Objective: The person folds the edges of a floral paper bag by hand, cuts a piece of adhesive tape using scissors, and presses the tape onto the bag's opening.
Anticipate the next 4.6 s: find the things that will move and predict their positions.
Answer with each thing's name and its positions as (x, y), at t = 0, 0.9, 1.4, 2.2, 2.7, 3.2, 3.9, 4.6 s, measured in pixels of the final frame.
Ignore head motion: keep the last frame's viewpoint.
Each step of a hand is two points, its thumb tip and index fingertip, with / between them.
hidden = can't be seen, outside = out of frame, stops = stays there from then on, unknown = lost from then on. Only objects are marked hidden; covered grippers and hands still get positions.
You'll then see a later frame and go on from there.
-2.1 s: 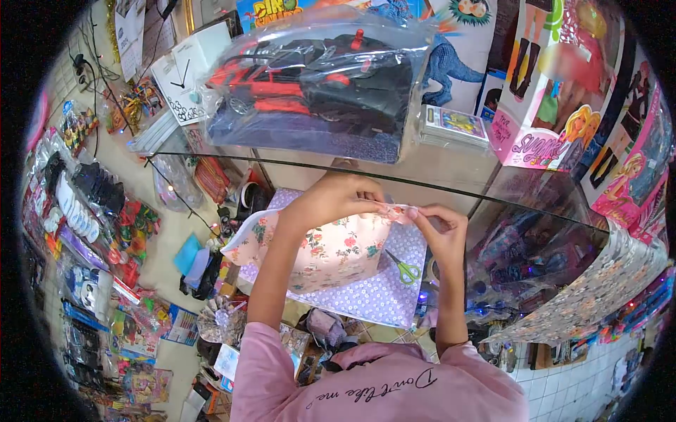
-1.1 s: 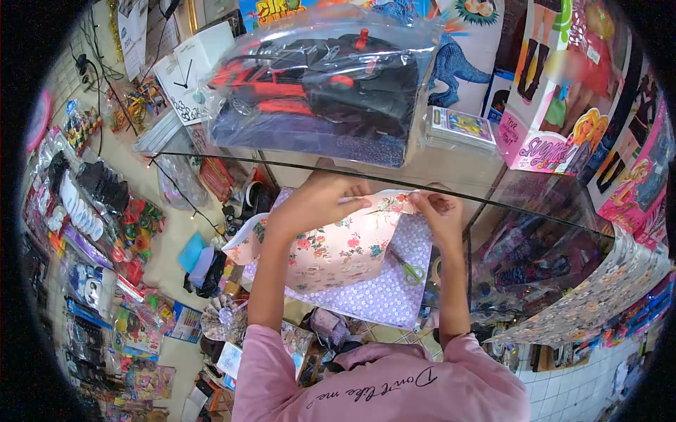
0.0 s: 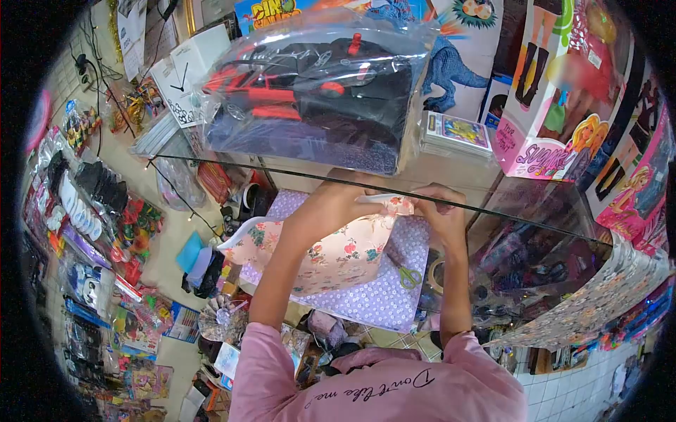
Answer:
pink floral paper bag: (336, 251) (320, 251) (307, 239) (304, 244) (304, 240) (314, 231) (314, 230) (313, 241)
left hand: (377, 207)/(370, 192) (361, 235)/(351, 222) (329, 233)/(331, 213) (237, 247)/(200, 248) (270, 255)/(263, 252) (314, 256)/(306, 239) (317, 258)/(310, 241) (357, 312)/(354, 309)
right hand: (412, 201)/(412, 192) (381, 238)/(390, 231) (347, 256)/(351, 248) (336, 260)/(327, 242) (322, 260)/(315, 238) (327, 259)/(326, 233) (326, 258)/(321, 234) (364, 274)/(375, 254)

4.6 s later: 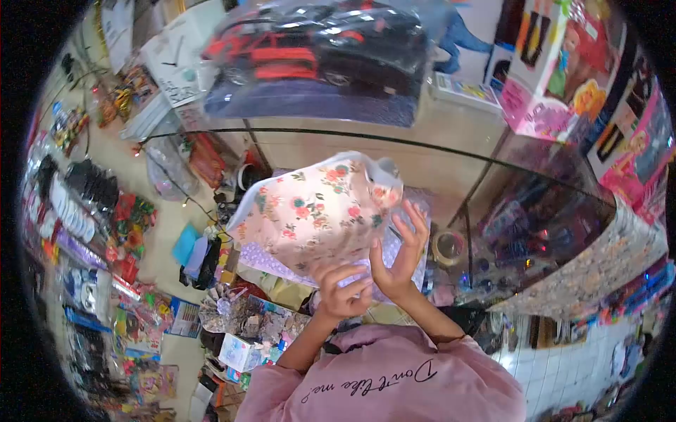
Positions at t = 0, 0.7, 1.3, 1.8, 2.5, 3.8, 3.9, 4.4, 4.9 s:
roll of clear tape: (449, 247) (450, 245) (453, 255) (457, 269) (465, 281) (443, 287) (443, 283) (454, 253) (457, 248)
left hand: (369, 283)/(367, 279) (437, 281)/(437, 272) (448, 285)/(443, 266) (453, 299)/(450, 288) (470, 290)/(447, 261) (424, 263)/(422, 250) (401, 264)/(401, 248) (389, 269)/(383, 253) (395, 269)/(386, 255)
right hand: (374, 241)/(386, 219) (449, 266)/(453, 249) (461, 286)/(460, 276) (481, 286)/(485, 266) (461, 279)/(461, 270) (444, 310)/(443, 302) (445, 306)/(446, 299) (441, 272)/(445, 269) (439, 258)/(447, 255)

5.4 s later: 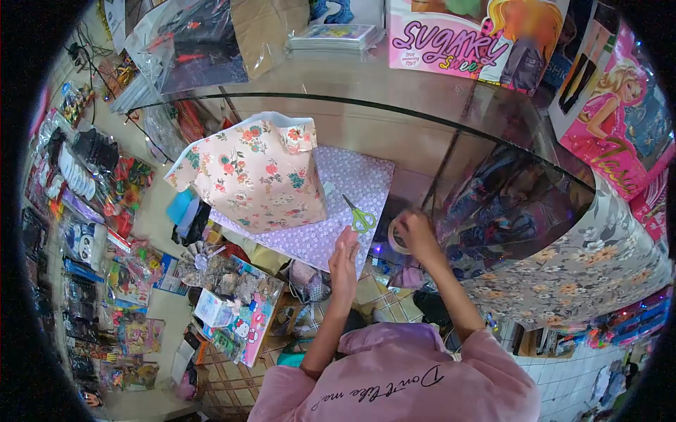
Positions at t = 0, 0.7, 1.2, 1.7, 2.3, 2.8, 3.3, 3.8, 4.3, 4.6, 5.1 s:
green-handled scissors: (358, 215) (393, 229) (389, 276) (390, 269) (380, 281) (362, 231) hidden hidden hidden hidden hidden
strip of clear tape: hidden hidden hidden (358, 250) (351, 252) (325, 253) (259, 219) (219, 195) (201, 182) (202, 176) (228, 165)
left hand: (339, 243)/(348, 230) (355, 244)/(356, 223) (341, 249)/(339, 231) (336, 252)/(332, 233) (336, 258)/(324, 232) (314, 277)/(299, 230) (232, 251)/(222, 204) (188, 225)/(189, 177) (176, 228)/(176, 185) (180, 196)/(185, 178) (245, 215)/(224, 161)
right hand: (390, 223)/(399, 221) (388, 243)/(390, 227) (392, 267)/(374, 276) (388, 264)/(376, 271) (378, 286)/(381, 269) (369, 235)/(366, 217) (284, 223)/(276, 212) (236, 208)/(238, 197) (227, 187)/(229, 180) (234, 176)/(230, 170) (234, 172)/(239, 168)

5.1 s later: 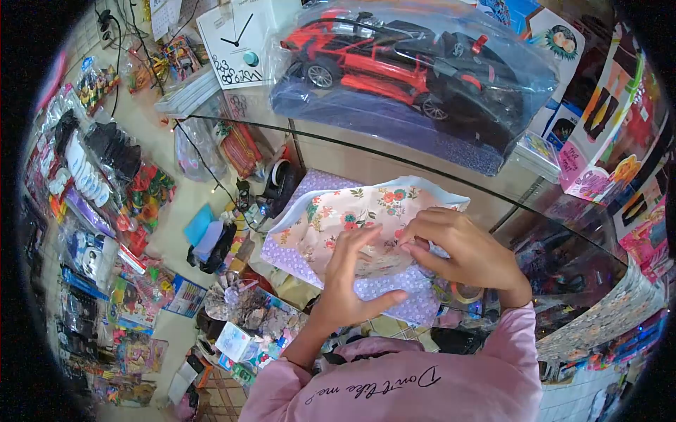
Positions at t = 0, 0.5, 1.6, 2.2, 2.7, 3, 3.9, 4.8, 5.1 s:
pink floral paper bag: (354, 225) (354, 225) (354, 225) (354, 225) (354, 225) (367, 230) stops
strip of clear tape: (389, 237) (397, 236) (383, 230) (382, 228) (375, 203) (374, 197) (371, 190) (365, 190) (364, 191)
left hand: (404, 291)/(378, 230) (371, 267)/(371, 243) (342, 243)/(322, 209) (348, 251)/(345, 237) (328, 221)/(332, 202) (330, 216)/(326, 204) (323, 204)/(318, 197) (317, 200)/(305, 200) (316, 199)/(305, 199)
right hand: (412, 252)/(412, 246) (426, 235)/(426, 228) (418, 224)/(411, 210) (429, 227)/(423, 216) (419, 208)/(417, 194) (421, 197)/(426, 184) (426, 195)/(429, 187) (439, 166)/(416, 176) (449, 174)/(421, 171)

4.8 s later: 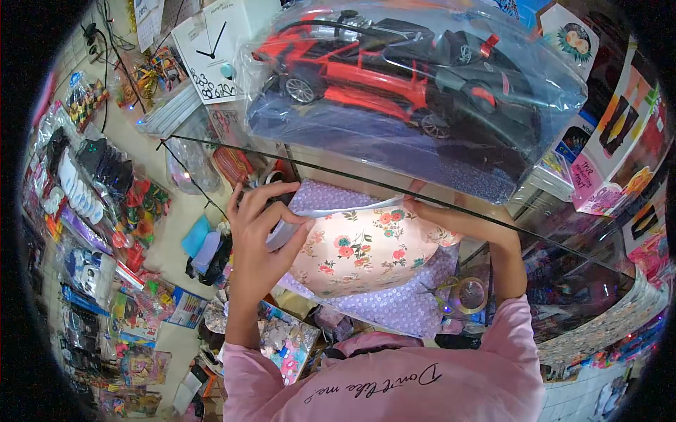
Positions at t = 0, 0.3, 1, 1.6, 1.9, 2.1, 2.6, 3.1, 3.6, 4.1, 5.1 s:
strip of clear tape: (359, 210) (358, 211) (357, 209) (355, 216) (356, 218) (357, 220) (343, 224) (343, 227) (345, 227) (357, 217) (358, 216)
left hand: (306, 226)/(294, 226) (306, 225)/(293, 225) (306, 222)/(297, 217) (307, 232)/(300, 227) (304, 238)/(297, 234) (304, 240)/(297, 236) (306, 240)/(298, 237) (305, 243)/(297, 237) (310, 245)/(314, 219) (338, 252)/(341, 193) (313, 233)/(319, 180)
right hand: (439, 179)/(414, 190) (449, 186)/(419, 185) (429, 202)/(411, 182) (409, 229)/(411, 194) (409, 219)/(414, 191) (416, 227)/(418, 194) (368, 242)/(364, 213) (367, 235)/(369, 215) (379, 233)/(383, 222) (392, 237)/(386, 189) (417, 216)/(412, 194)

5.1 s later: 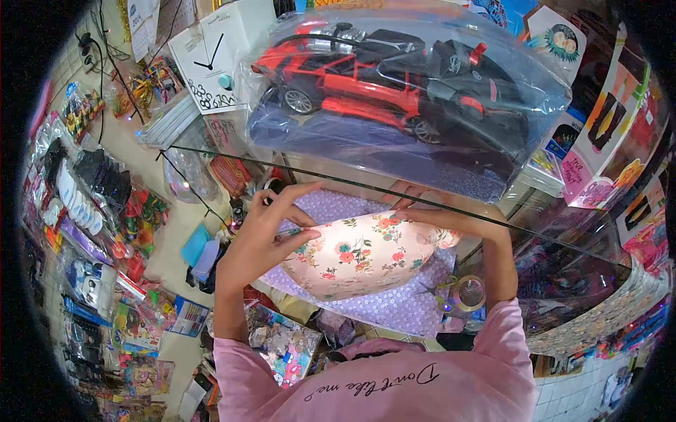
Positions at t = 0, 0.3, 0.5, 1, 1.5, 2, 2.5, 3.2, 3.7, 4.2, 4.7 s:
pink floral paper bag: (361, 253) (361, 255) (361, 255) (358, 256) (358, 254) (356, 252) (348, 255) (342, 254) stops
strip of clear tape: (357, 219) (358, 220) (359, 219) (358, 220) (359, 218) (358, 217) (332, 225) (325, 225) stops
left hand: (314, 237)/(319, 187) (311, 236)/(313, 187) (312, 236)/(311, 184) (312, 238)/(310, 184) (313, 239)/(305, 183) (310, 235)/(313, 188) (312, 232)/(304, 185) (315, 234)/(298, 180) (315, 233)/(286, 175) stops
right hand: (414, 218)/(408, 197) (420, 213)/(417, 194) (426, 210)/(424, 192) (421, 206)/(423, 193) (428, 204)/(414, 193) (421, 234)/(421, 218) (342, 232)/(338, 209) (331, 228)/(329, 211) (336, 231)/(336, 223) stops

